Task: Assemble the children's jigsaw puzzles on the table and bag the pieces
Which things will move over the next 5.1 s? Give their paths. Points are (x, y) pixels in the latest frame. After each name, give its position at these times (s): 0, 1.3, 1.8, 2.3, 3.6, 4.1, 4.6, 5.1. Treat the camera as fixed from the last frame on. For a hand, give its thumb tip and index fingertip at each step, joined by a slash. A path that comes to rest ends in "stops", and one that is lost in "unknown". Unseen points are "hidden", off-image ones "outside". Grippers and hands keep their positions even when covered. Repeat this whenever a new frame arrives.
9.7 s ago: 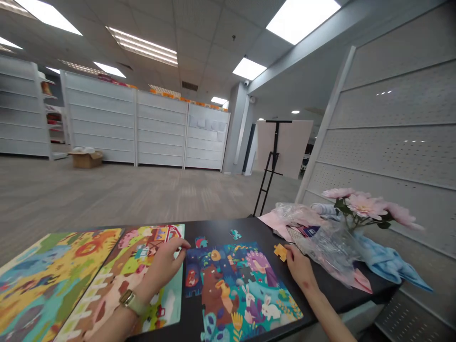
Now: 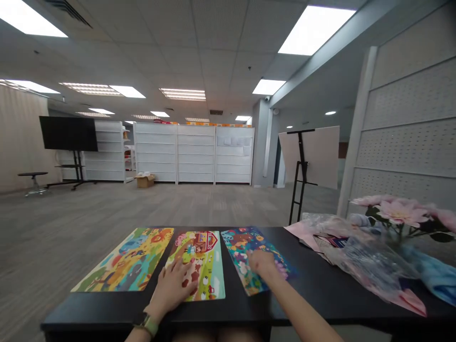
yellow safari lion jigsaw puzzle: (130, 256) (130, 256) (143, 255) (155, 254) hidden (161, 263) (155, 253) (156, 256)
blue forest jigsaw puzzle: (255, 256) (253, 257) (274, 260) stops
left hand: (194, 282)/(191, 264) (204, 272)/(206, 258) (148, 264)/(147, 252) (163, 265)/(162, 252) unknown
right hand: (247, 260)/(252, 257) (255, 267)/(254, 263) unknown

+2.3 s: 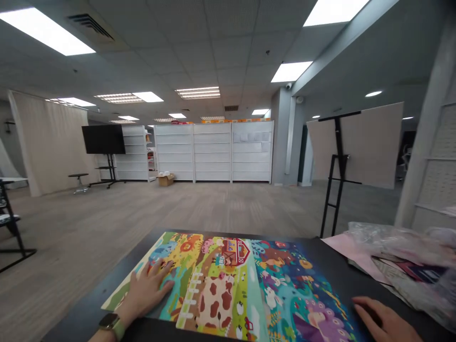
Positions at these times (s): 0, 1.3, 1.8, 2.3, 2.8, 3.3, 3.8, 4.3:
yellow safari lion jigsaw puzzle: (162, 269) hidden (164, 287) (161, 269) (162, 272) (164, 275) (163, 282) (166, 281)
right hand: (352, 309)/(348, 304) (307, 303)/(313, 280) (304, 293)/(308, 272) (304, 293)/(309, 271) (305, 294)/(309, 272) (304, 293)/(309, 272) (301, 293)/(304, 272) (301, 302)/(305, 280)

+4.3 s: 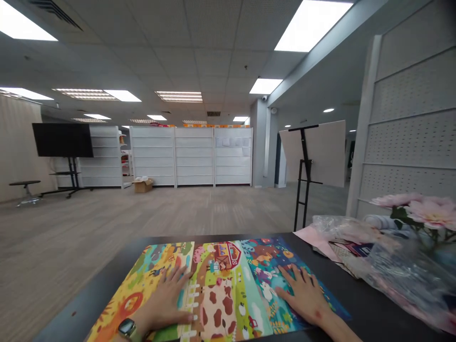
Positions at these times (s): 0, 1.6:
yellow safari lion jigsaw puzzle: (151, 287) (140, 293)
left hand: (190, 322)/(191, 273) (201, 302)/(200, 267)

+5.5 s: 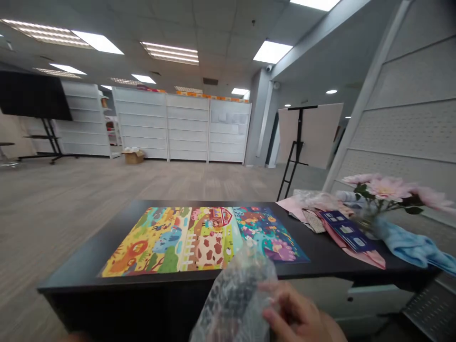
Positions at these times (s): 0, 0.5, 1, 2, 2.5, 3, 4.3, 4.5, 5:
farm cow jigsaw puzzle: (209, 235) (209, 235) (209, 235) (211, 242) (211, 244) (211, 239) (217, 231) stops
blue forest jigsaw puzzle: (266, 232) (266, 232) (267, 237) (269, 233) (269, 233) (269, 233) (269, 233) (269, 233) (280, 232)
clear plastic bag: (235, 299) (200, 259) (178, 235) (171, 227) stops
right hand: (267, 309)/(273, 314) (282, 268)/(279, 252) (260, 283)/(259, 260) (249, 278)/(242, 280) (244, 283)/(238, 278) (244, 246)/(241, 247) (230, 219)/(231, 225) (237, 219)/(234, 220) (254, 230)/(251, 222)

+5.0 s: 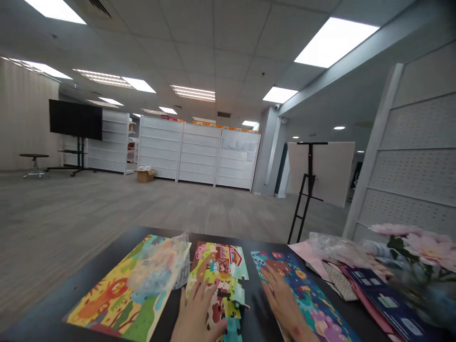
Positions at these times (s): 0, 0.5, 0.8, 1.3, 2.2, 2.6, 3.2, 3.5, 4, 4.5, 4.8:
farm cow jigsaw puzzle: (216, 283) (219, 287) (221, 291) (219, 291) (222, 285) (221, 285) (221, 283) (220, 285) stops
blue forest jigsaw puzzle: (296, 294) (302, 303) stops
left hand: (220, 317)/(218, 285) outside/(205, 323) outside/(221, 305) outside/(221, 334) (208, 331)/(215, 326) (208, 333)/(209, 327) (197, 331)/(205, 320) (192, 314)/(199, 300) outside/(200, 341) outside outside/(215, 331)
right hand: (262, 286)/(258, 272) (233, 337)/(229, 320) outside/(232, 307) outside/(225, 339) (230, 334)/(217, 310) (232, 308)/(224, 296) (225, 321)/(220, 300) (222, 319)/(220, 300) (221, 319)/(220, 304) (223, 320)/(220, 304) (225, 313)/(220, 302)

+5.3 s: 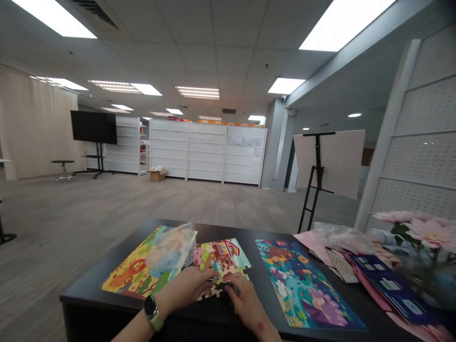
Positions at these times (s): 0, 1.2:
left hand: (211, 281)/(219, 278) (210, 325)/(218, 285)
right hand: (228, 283)/(223, 284) (235, 295)/(231, 274)

